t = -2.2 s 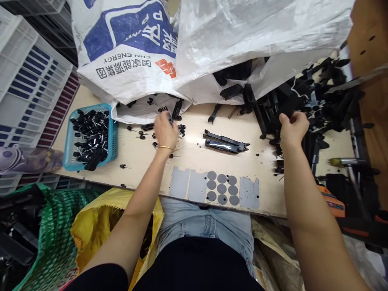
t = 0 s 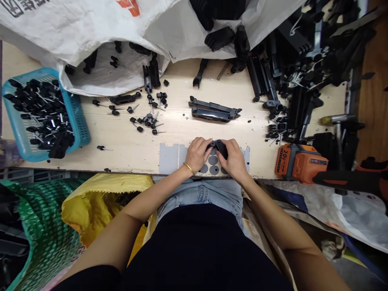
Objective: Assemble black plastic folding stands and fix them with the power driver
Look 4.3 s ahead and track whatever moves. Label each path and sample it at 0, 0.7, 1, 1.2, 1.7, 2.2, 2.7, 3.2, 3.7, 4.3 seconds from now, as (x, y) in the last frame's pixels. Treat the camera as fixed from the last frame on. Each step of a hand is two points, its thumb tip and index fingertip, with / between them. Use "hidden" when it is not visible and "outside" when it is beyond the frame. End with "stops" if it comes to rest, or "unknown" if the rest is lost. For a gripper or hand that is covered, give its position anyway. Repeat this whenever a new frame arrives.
black plastic channel arm: (222, 150) (224, 150) (223, 150) (224, 150) (204, 143) (208, 146) (212, 156) (215, 168) (214, 165) (214, 162)
short black ball-ended link: (210, 145) (215, 148) (213, 145) (214, 144) (188, 140) (207, 174) (214, 190) (217, 203) (211, 196) (209, 194)
black forked telescopic arm: (270, 91) (270, 91) (270, 91) (270, 91) (280, 91) (255, 112) (256, 126) (236, 135) stops
left hand: (213, 146)/(213, 141) (217, 143)/(220, 137) (217, 144)/(220, 139) (217, 145)/(221, 141) (192, 141)/(191, 126) (213, 145)/(212, 140) (218, 156)/(218, 151) (215, 170)/(216, 161) (213, 170)/(214, 160) (211, 167)/(213, 160)
right hand: (219, 151)/(217, 142) (221, 151)/(219, 139) (222, 151)/(220, 139) (220, 153)/(219, 141) (271, 95)/(275, 95) (251, 123)/(255, 127) (237, 132)/(236, 134) (223, 142)/(226, 146) stops

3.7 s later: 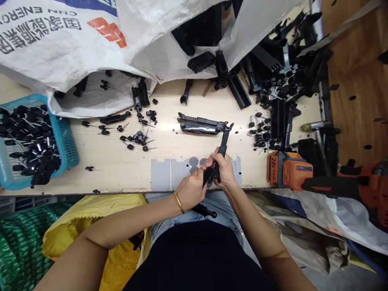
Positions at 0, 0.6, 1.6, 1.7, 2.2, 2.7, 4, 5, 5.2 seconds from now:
black plastic channel arm: (206, 177) (206, 174) (202, 150) (197, 148) (197, 148) (197, 148) (196, 150) (196, 153) (203, 168)
short black ball-ended link: (205, 211) (203, 208) (181, 165) (179, 161) (179, 161) (179, 161) (175, 160) (185, 180) (201, 197)
black forked telescopic arm: (222, 149) (221, 147) (231, 152) (231, 152) (231, 152) (231, 152) (230, 159) (229, 138) (239, 146)
black-knobbed screw: hidden hidden hidden (252, 109) (227, 147) (221, 144) (215, 154) hidden hidden
black-knobbed screw: hidden hidden hidden hidden (142, 123) (169, 145) (177, 145) hidden hidden
left hand: (205, 182)/(205, 172) (203, 180)/(204, 172) (195, 150)/(201, 143) (170, 136)/(175, 129) (145, 127)/(148, 123) (173, 146)/(173, 143) (178, 146)/(181, 142) (197, 160)/(195, 156) (203, 173)/(202, 166)
right hand: (211, 153)/(214, 159) (210, 154)/(214, 158) (250, 114)/(249, 111) (249, 111)/(249, 107) (226, 149)/(225, 145) (221, 146)/(217, 143) (211, 165)/(211, 150) (231, 155)/(238, 140) (227, 143)/(219, 151)

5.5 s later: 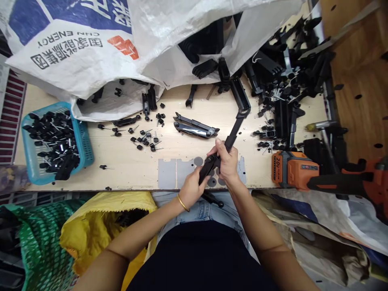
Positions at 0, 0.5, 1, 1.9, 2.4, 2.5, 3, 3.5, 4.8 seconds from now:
folded black plastic stand: (195, 127) (195, 127) (195, 127) (195, 127) (195, 127) (195, 127) (194, 127) (206, 114) (207, 112)
black plastic channel arm: (206, 170) (200, 177) (199, 174) (197, 163) (200, 208) (198, 207) (194, 175) (205, 133) (204, 130)
short black ball-ended link: (213, 200) (208, 204) (205, 200) (172, 173) (191, 211) (189, 212) hidden hidden hidden
black forked telescopic arm: (230, 140) (230, 139) (230, 139) (225, 152) (214, 205) (210, 203) (199, 170) (204, 127) (205, 124)
left hand: (209, 176)/(209, 171) (205, 160)/(213, 166) (206, 156)/(214, 157) (198, 165)/(199, 142) (206, 224)/(203, 198) (204, 215)/(202, 191) (207, 187)/(201, 166) (220, 139)/(218, 116) (181, 169)/(184, 162)
right hand: (216, 138)/(211, 153) (215, 143)/(212, 155) (214, 141)/(212, 154) (214, 157)/(221, 145) (210, 222)/(226, 216) (205, 219)/(222, 215) (195, 141)/(196, 133) (211, 110)/(206, 109) (208, 167)/(209, 152)

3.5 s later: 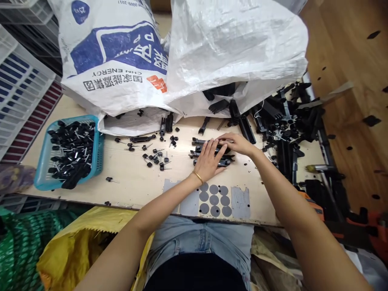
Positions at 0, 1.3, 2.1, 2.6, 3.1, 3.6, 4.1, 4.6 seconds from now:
black plastic channel arm: hidden (215, 185) (222, 181) (215, 187) (214, 187) (220, 187) (234, 192) (219, 186)
short black ball-ended link: hidden (182, 195) (198, 185) (198, 184) (200, 181) (208, 178) (209, 179) (209, 181)
left hand: (226, 167)/(225, 147) (185, 193)/(189, 186) (196, 188)/(198, 182) (202, 185)/(196, 165) (205, 178)/(194, 164) (209, 179)/(202, 160) (216, 184)/(227, 167) (210, 183)/(210, 176)
right hand: (220, 141)/(215, 139) (213, 194)/(215, 179) (216, 187)/(224, 177) (215, 191)/(214, 182) (212, 191)/(210, 178) (215, 192)/(215, 180) (234, 190)/(233, 180) (217, 190)/(216, 175)

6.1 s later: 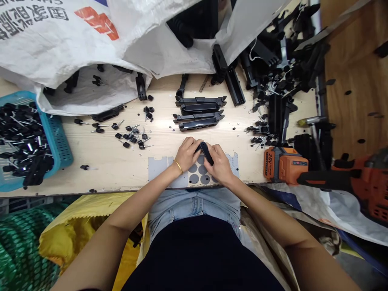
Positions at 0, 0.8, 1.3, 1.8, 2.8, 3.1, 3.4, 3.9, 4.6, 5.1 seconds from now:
black plastic channel arm: (207, 154) (207, 161) (197, 156) (197, 156) (204, 179) (207, 178) (208, 176) (206, 175) (191, 155) (189, 155)
short black ball-ended link: (198, 149) (192, 155) (175, 155) (184, 196) (198, 221) (205, 220) (197, 215) (199, 212) (179, 189) (160, 168)
black forked telescopic arm: (286, 121) (249, 136) (231, 144) (234, 146) (216, 155) (222, 152) (229, 153) (226, 151) (225, 159) (222, 159)
left hand: (202, 148)/(205, 142) (193, 152)/(195, 145) (185, 160)/(190, 141) (194, 158)/(194, 155) (202, 187)/(201, 179) (207, 184)/(203, 176) (201, 179)/(202, 176) (199, 179)/(200, 174) (196, 160)/(207, 153) (142, 129)/(140, 123)
right hand: (206, 157)/(202, 142) (294, 109)/(296, 104) (227, 160)/(213, 158) (223, 153)/(231, 152) (210, 154)/(209, 167) (215, 152)/(215, 164) (222, 152)/(219, 164) (218, 151)/(217, 163) (257, 125)/(261, 117) (254, 102)/(258, 95)

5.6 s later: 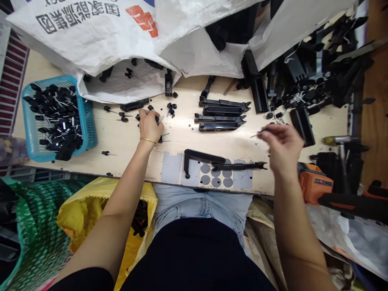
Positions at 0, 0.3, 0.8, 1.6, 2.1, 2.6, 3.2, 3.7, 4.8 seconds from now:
black plastic channel arm: (205, 156) (205, 156) (208, 153) (209, 153) (209, 155) (209, 155) (207, 156) (208, 158) (211, 141)
short black ball-ended link: (187, 166) (187, 166) (187, 166) (187, 166) (192, 164) (193, 163) (191, 152) hidden hidden
black forked telescopic arm: (239, 167) (239, 167) (242, 165) (242, 166) (243, 164) (243, 164) (241, 164) (231, 163) (215, 136)
black-knobbed screw: (261, 132) (231, 155) (227, 156) hidden hidden hidden hidden hidden hidden
black-knobbed screw: (158, 120) (159, 121) (155, 115) (187, 141) (191, 149) hidden hidden hidden hidden
left hand: (158, 123)/(160, 116) (160, 123)/(162, 118) (160, 116)/(157, 108) (191, 142)/(189, 137) (191, 149)/(193, 145) (191, 173)/(204, 147) (207, 172)/(217, 149) (211, 162)/(225, 145) (226, 153)/(232, 142)
right hand: (263, 132)/(267, 126) (230, 158)/(233, 153) (228, 164)/(222, 158) (228, 169)/(226, 156) (228, 169)/(226, 156) (230, 168)/(228, 155) (226, 166)/(223, 150) (229, 168)/(232, 158) (252, 99)/(249, 100)

